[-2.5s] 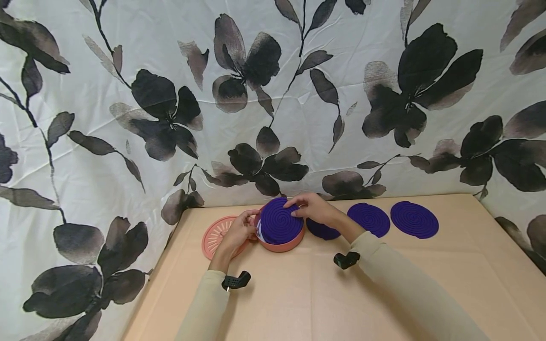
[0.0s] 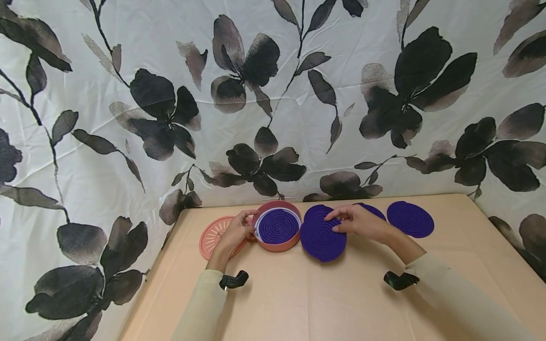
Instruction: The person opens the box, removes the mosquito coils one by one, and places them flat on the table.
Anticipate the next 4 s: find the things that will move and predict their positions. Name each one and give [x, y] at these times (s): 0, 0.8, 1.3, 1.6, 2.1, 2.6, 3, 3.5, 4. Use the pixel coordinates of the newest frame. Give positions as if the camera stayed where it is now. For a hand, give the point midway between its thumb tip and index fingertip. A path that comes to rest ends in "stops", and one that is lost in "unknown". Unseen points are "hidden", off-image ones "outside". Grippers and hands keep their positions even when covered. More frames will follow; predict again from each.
purple mosquito coil: [323, 236] [326, 255] [326, 259] [326, 264] stops
right hand: [329, 226] [331, 242] [333, 241] [334, 248] [334, 248] [332, 237] [322, 229] [308, 225] [299, 218]

